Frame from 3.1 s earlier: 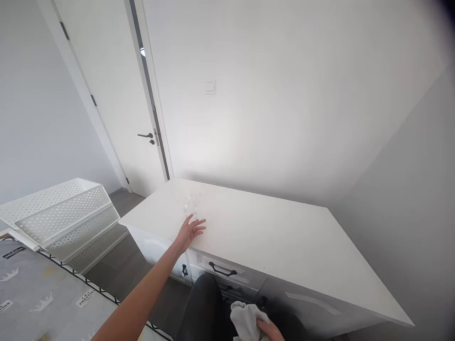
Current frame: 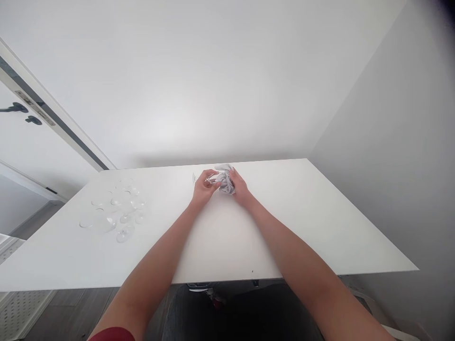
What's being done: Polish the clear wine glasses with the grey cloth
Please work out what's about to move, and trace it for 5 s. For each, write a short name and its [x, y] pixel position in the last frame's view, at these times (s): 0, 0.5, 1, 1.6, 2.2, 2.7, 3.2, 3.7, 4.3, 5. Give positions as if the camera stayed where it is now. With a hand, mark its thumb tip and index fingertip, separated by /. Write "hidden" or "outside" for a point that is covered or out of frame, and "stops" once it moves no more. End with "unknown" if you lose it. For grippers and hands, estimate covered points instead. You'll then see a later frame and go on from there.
grey cloth: [224, 179] [220, 183] [227, 177] [249, 171] [232, 170] [219, 177] [226, 177] [232, 178] [228, 173] [213, 177]
clear round wine glass: [213, 179] [206, 181] [214, 178] [226, 173] [225, 180] [219, 184] [223, 179] [226, 183] [220, 180] [207, 178]
left hand: [222, 181]/[217, 174] [213, 172]/[211, 179] [222, 180]/[217, 174] [216, 176]/[220, 177] [225, 185]/[221, 184] [223, 187]/[218, 184] [225, 182]/[218, 184] [228, 189]/[223, 190] [224, 180]/[219, 183] [207, 171]/[212, 170]
right hand: [229, 169]/[221, 169] [222, 175]/[217, 175] [228, 171]/[224, 169] [245, 166]/[248, 165] [248, 163]/[237, 165] [222, 176]/[217, 172] unknown

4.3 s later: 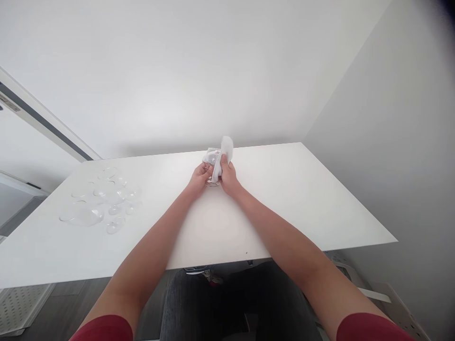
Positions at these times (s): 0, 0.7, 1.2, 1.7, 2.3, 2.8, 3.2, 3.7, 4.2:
grey cloth: [220, 158] [205, 163] [204, 177] [203, 173] [209, 176] [222, 174] [219, 179] [223, 165] [212, 180]
clear round wine glass: [213, 166] [198, 164] [190, 164] [195, 163] [197, 164] stops
left hand: [216, 166]/[211, 170] [198, 156]/[203, 156] [186, 154]/[195, 153] [194, 155]/[201, 155] [198, 156]/[200, 153] [209, 171]/[203, 155] [203, 169]/[202, 155] [195, 163]/[195, 148] [208, 164]/[202, 150]
right hand: [225, 151]/[216, 155] [201, 171]/[208, 169] [205, 170]/[207, 175] [202, 173]/[207, 176] [216, 161]/[216, 169] [221, 160]/[223, 166] [218, 163]/[221, 169] [228, 163]/[228, 165] [211, 188]/[202, 183]

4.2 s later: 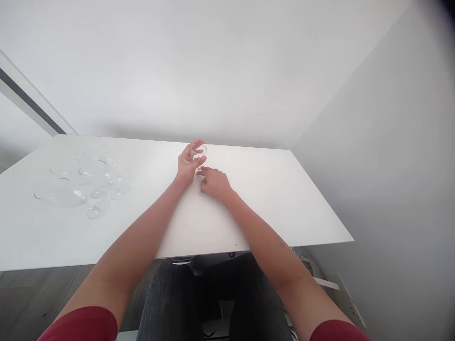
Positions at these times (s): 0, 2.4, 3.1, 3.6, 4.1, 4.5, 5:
grey cloth: [207, 174] [215, 164] [207, 164] [203, 161] [206, 163] [204, 163] [210, 160]
clear round wine glass: [200, 156] [256, 160] stops
left hand: [209, 158]/[202, 143] [186, 145]/[191, 144] [201, 152]/[205, 147] [203, 151]/[202, 147] [200, 150]/[201, 148] [202, 151]/[202, 146] [208, 157]/[205, 146]
right hand: [205, 182]/[196, 176] [222, 152]/[221, 151] [204, 173]/[199, 162] [204, 173]/[197, 160] [203, 169]/[200, 154] [201, 168]/[199, 154] [206, 164]/[207, 156]

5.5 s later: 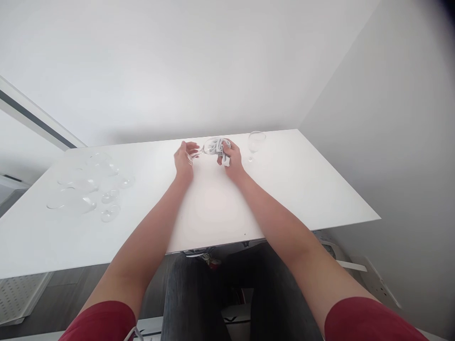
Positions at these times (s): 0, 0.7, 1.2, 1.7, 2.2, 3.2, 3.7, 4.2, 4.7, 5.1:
grey cloth: [220, 150] [216, 143] [205, 150] [202, 157] [212, 151] [216, 151] [218, 151] [209, 145] [201, 154] [206, 163]
clear wine glass: [207, 148] [195, 143] [184, 142] [176, 141] [169, 146] [211, 148] [217, 157] [209, 147] [206, 144] [199, 144]
left hand: [185, 138]/[194, 146] [204, 143]/[206, 148] [200, 144]/[193, 144] [194, 144]/[188, 145] [184, 142]/[178, 146] [209, 146]/[211, 156] [215, 157]/[216, 166] [206, 147]/[209, 151] [205, 147]/[200, 141] [199, 145]/[201, 137]
right hand: [223, 139]/[222, 146] [215, 148]/[222, 139] [214, 158]/[210, 145] [210, 149]/[206, 155] [219, 140]/[217, 144] unknown

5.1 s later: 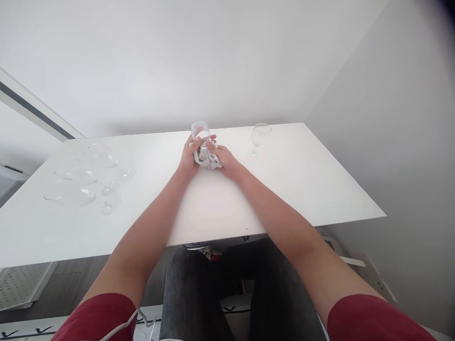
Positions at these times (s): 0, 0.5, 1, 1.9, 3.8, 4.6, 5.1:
grey cloth: [208, 156] [206, 151] [205, 150] [213, 142] [211, 171] [211, 181] [144, 195]
clear wine glass: [201, 136] [199, 136] [197, 137] [191, 133] [225, 142] stops
left hand: [201, 136]/[203, 129] [204, 140]/[199, 126] [201, 139]/[197, 126] [198, 141]/[191, 122] [218, 151]/[212, 128] [216, 152]/[218, 142] [213, 155]/[215, 149]
right hand: [205, 141]/[203, 151] [203, 147]/[205, 143] [199, 148]/[208, 153] [210, 135]/[211, 139] [209, 173]/[216, 163] [202, 166]/[206, 169] [139, 195]/[121, 181]

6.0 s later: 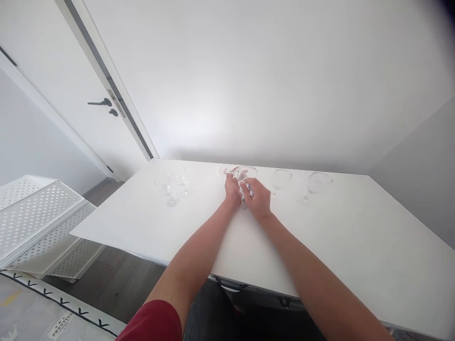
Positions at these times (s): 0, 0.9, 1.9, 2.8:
grey cloth: [245, 190] [240, 179] [244, 177] [247, 183]
tall clear wine glass: [240, 173] [230, 174] [241, 163] [241, 166]
left hand: [230, 169]/[246, 167] [221, 166]/[232, 172] [236, 163]/[244, 160] [240, 163]/[248, 165]
right hand: [243, 181]/[242, 182] [243, 187]/[242, 175] [243, 187]/[241, 167] [245, 185]/[241, 171]

